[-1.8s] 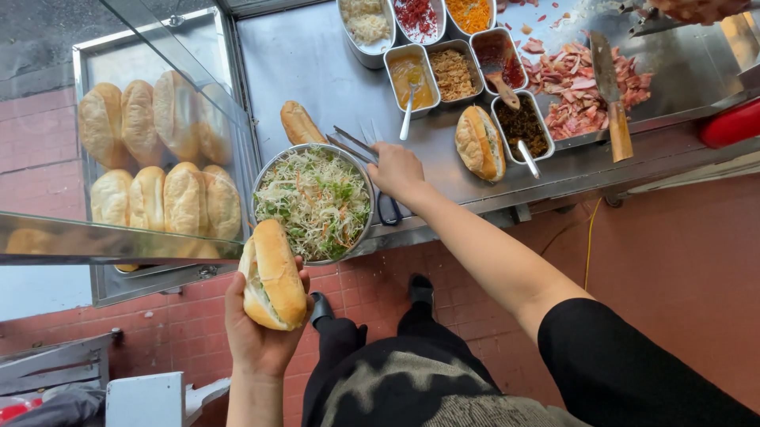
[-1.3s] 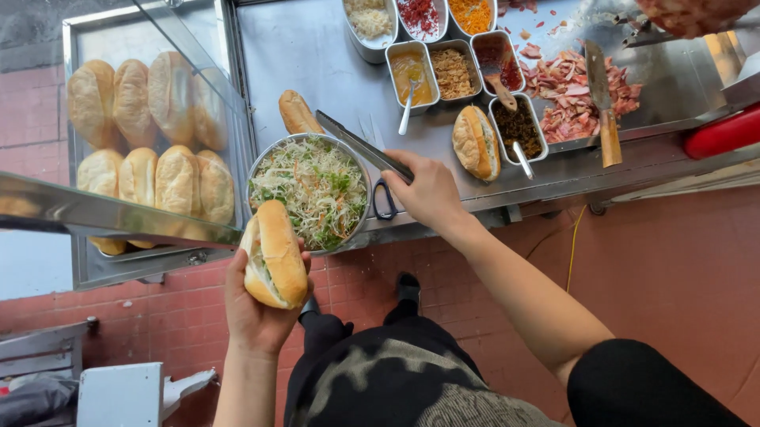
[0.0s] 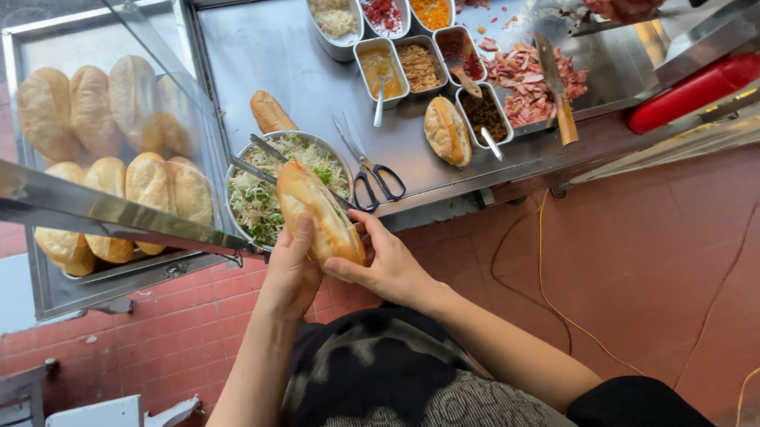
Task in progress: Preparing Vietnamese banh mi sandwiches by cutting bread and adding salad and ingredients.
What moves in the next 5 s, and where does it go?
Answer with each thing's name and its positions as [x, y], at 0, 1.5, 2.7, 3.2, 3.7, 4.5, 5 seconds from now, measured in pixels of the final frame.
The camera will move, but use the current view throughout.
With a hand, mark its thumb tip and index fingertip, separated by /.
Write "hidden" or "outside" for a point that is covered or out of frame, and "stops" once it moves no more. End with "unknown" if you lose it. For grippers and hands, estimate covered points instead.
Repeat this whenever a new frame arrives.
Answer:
dark-handled scissors: [367, 166] [367, 166] [356, 166] [378, 203] [381, 216] [353, 201] [351, 205]
bread roll with salad: [318, 217] [447, 120] stops
golden bread roll: [148, 193] [148, 193] [196, 337] [281, 222] [278, 98] [297, 101] [291, 91]
left hand: [302, 218]/[314, 199] [179, 244]/[189, 247] [134, 340]/[194, 306] [245, 185]/[281, 188] [228, 84]/[270, 75] [244, 66]/[290, 69] [226, 53]/[257, 37]
right hand: [337, 253]/[348, 214] [391, 165]/[391, 165] [368, 191]/[381, 167] [393, 220]/[391, 217] [420, 225]/[393, 239] [381, 211]/[368, 229] [368, 219]/[372, 236]

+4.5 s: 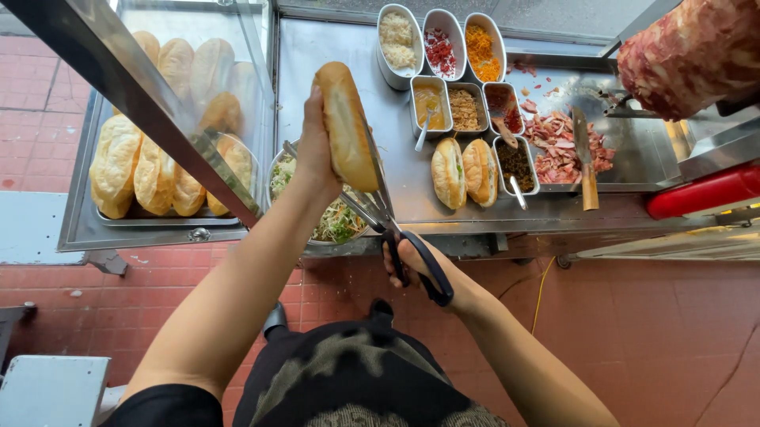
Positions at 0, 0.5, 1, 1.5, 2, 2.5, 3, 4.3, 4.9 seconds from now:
dark-handled scissors: [393, 228] [388, 232] [389, 219] [401, 206] [411, 237] [434, 233] [394, 193] [389, 189] [389, 189]
golden bread roll: [347, 127] [347, 117] [358, 138] [372, 164] [353, 161] [303, 233] [295, 245] [347, 218] [331, 255]
left hand: [313, 87]/[350, 98] [307, 74]/[334, 67] [333, 106]/[333, 77] [363, 143]/[357, 105] [354, 157]/[340, 127] [267, 203]/[305, 199] [280, 228]/[296, 222] [326, 240]/[315, 196] [295, 286]/[297, 227]
right hand: [406, 244]/[386, 258] [391, 248]/[387, 265] [393, 235]/[380, 257] [419, 217]/[385, 245] [412, 242]/[405, 272] [424, 233]/[426, 250] [400, 212]/[409, 210] [365, 226]/[366, 194] [362, 217]/[337, 236]

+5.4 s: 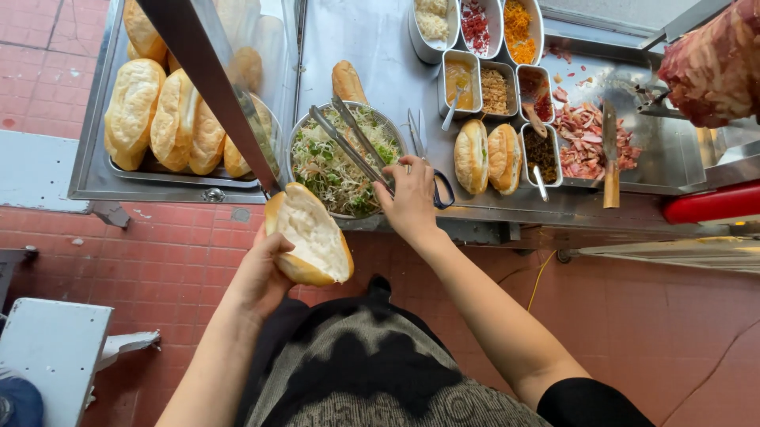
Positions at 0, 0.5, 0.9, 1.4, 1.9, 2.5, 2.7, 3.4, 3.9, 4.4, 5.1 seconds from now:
metal tongs: [357, 147] [341, 150] [307, 172] [347, 159] [378, 157] [381, 172] [382, 168] [384, 163] [380, 173] [390, 163] [398, 148]
golden bread roll: [309, 235] [303, 235] [304, 237] [301, 231] [307, 230] [314, 230] [313, 231] [329, 205] [333, 190] [330, 190] [342, 133]
left hand: [289, 244]/[285, 207] [285, 243]/[285, 213] [288, 242]/[294, 218] [285, 240]/[291, 219] [291, 237]/[304, 221] [298, 236]/[311, 220] [296, 237]/[309, 222] [313, 210]/[329, 192] [320, 191]/[336, 176] [316, 188]/[330, 176] [327, 139]/[317, 101]
right hand: [376, 184]/[387, 168] [374, 193]/[386, 188] [343, 219]/[349, 187] [370, 199]/[382, 171] [396, 193]/[405, 168] [393, 209]/[406, 178] [393, 207]/[408, 177] [400, 194]/[408, 171] [395, 200]/[406, 171] [404, 196]/[409, 173] [409, 194]/[410, 171]

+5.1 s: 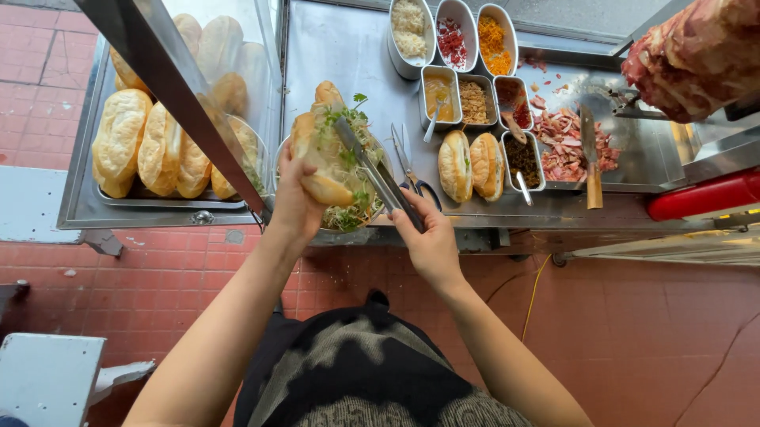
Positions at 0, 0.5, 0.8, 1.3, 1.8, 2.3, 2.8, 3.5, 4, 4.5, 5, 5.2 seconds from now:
metal tongs: [378, 173] [369, 184] [372, 172] [376, 171] [372, 189] [377, 198] [381, 162] [337, 187] stops
golden bread roll: [327, 160] [333, 164] [341, 161] [336, 160] [345, 164] [327, 159] [304, 195] [354, 204] [478, 179] [474, 163] stops
left hand: [312, 167]/[301, 132] [317, 169]/[311, 139] [335, 183]/[307, 140] [323, 177]/[302, 140] [339, 184]/[310, 138] [297, 155]/[323, 133] [259, 188]/[301, 175] [336, 193]/[349, 193] [355, 212]/[353, 197] [257, 234]/[262, 224] [166, 192]/[175, 204] [152, 180]/[172, 188]
right hand: [394, 214]/[394, 192] [395, 233]/[403, 193] [389, 218]/[396, 188] [401, 223]/[409, 188] [384, 221]/[390, 192] [405, 241]/[411, 209] [397, 202]/[407, 175] [371, 228]/[377, 208] [467, 198]/[472, 196] [454, 195]/[492, 177] [429, 206]/[434, 195] [429, 217]/[430, 210]

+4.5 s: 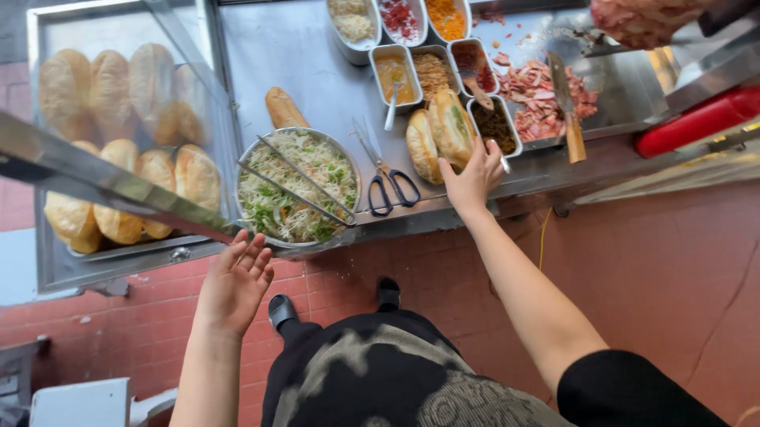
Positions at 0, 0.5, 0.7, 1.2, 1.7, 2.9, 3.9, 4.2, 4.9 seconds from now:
dark-handled scissors: [382, 171] [382, 171] [382, 171] [382, 171] [375, 175] [348, 246] [340, 253] [333, 236] [338, 231]
golden bread roll: [119, 192] [119, 192] [133, 192] [126, 280] [216, 324] [267, 89] [267, 115] [280, 146] [300, 162]
left hand: [242, 245]/[246, 234] [151, 218]/[165, 228] [136, 209]/[159, 213] [137, 290]/[143, 270] [215, 265]/[275, 253] [233, 54]/[286, 68] [217, 41]/[291, 53] [253, 75]/[309, 79] [296, 103]/[311, 82]
right hand: [440, 165]/[476, 138] [412, 183]/[415, 170] [416, 194]/[417, 186] [394, 207]/[396, 194] [384, 202]/[401, 176] [402, 252]/[373, 272] [369, 255]/[359, 268] [365, 232]/[351, 255] [381, 228]/[357, 260]

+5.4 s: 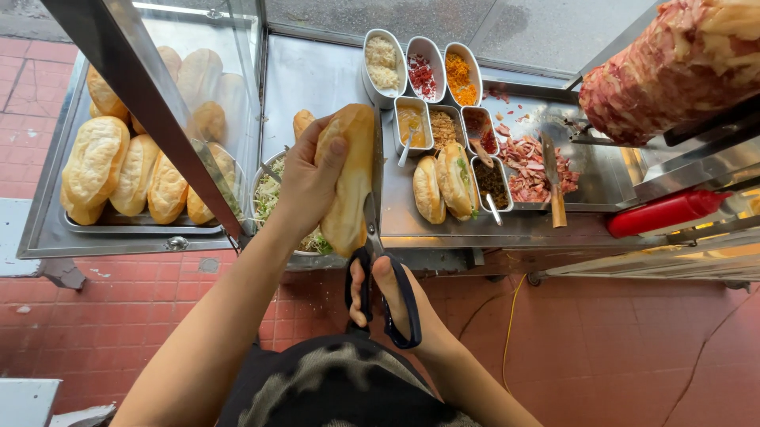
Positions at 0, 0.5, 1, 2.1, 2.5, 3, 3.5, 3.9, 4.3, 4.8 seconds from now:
dark-handled scissors: [373, 243] [387, 238] [396, 252] [390, 223] [373, 197] stops
golden bread roll: [347, 178] [344, 187] [346, 203] [298, 240] [307, 239] [335, 245] [333, 214] [354, 234] [352, 242] [311, 271]
left hand: [341, 141]/[348, 120] [353, 162]/[358, 133] [363, 195]/[369, 157] [267, 210]/[295, 206] [299, 217]/[295, 207] [334, 257]/[317, 196] [341, 243]/[304, 197] [326, 246]/[333, 201] [339, 259]/[327, 205] [286, 288]/[291, 248]
right hand: [388, 258]/[356, 283] [406, 251]/[368, 285] [407, 265]/[389, 301] [383, 235]/[394, 246] [366, 220]/[378, 195] [339, 278]/[345, 194] [351, 244]/[358, 198] [373, 220]/[363, 212] [371, 217]/[362, 214] [347, 223]/[339, 221]

